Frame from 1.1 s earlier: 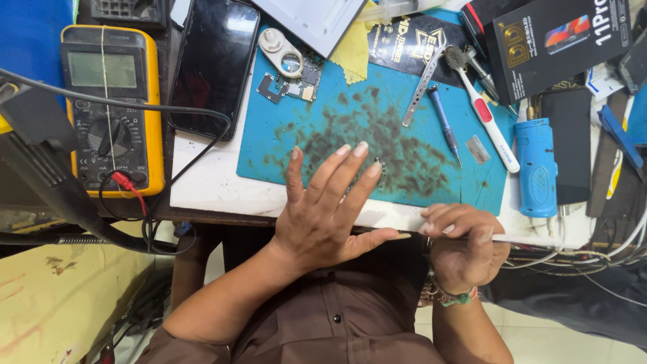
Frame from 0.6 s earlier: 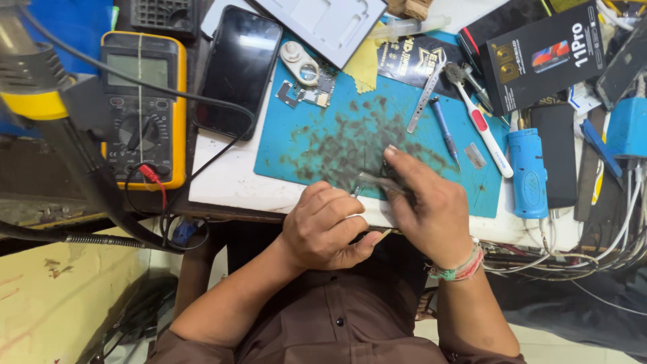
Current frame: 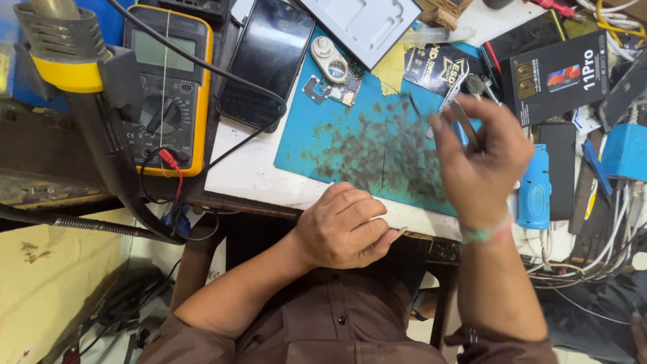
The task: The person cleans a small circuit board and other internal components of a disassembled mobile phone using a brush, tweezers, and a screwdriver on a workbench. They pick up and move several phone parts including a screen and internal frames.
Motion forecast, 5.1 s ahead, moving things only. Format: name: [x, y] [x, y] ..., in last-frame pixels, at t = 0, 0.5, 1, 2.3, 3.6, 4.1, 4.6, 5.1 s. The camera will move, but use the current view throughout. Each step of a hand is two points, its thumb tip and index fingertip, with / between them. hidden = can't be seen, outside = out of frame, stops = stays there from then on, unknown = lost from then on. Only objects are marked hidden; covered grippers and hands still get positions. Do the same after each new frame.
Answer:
metal tweezers: [465, 124] [456, 109] [436, 95] [417, 111] [450, 135] [469, 100] [489, 62] [479, 70]
small black and silver phone component: [381, 145] [387, 106] stops
left hand: [395, 231]/[381, 226] [395, 226]/[379, 223] [394, 223]/[383, 219] [405, 225]/[393, 233] [420, 262]/[400, 259] [422, 259]/[403, 258] [431, 258]/[422, 256] [428, 254]/[420, 254]
right hand: [437, 118]/[457, 104] [433, 105]/[440, 99] [440, 103]/[430, 84] [429, 118]/[426, 105] [423, 118]/[427, 108] [502, 90]/[475, 111] [493, 86]/[520, 66] [488, 96]/[516, 84]

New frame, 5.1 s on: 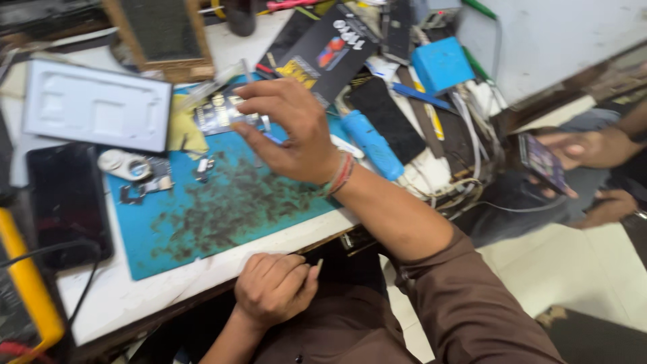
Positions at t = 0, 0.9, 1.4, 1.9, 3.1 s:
dark green smartphone: [546, 165] [546, 165] [546, 165] [535, 162] [227, 250]
left hand: [315, 265]/[307, 270] [309, 268]/[300, 271] [309, 267]/[300, 269] [309, 268]/[301, 269] [301, 275]/[273, 206]
right hand: [238, 127]/[243, 108] [535, 201]/[590, 184] [527, 213]/[559, 137] [504, 188]/[529, 133] [279, 228]/[269, 161]

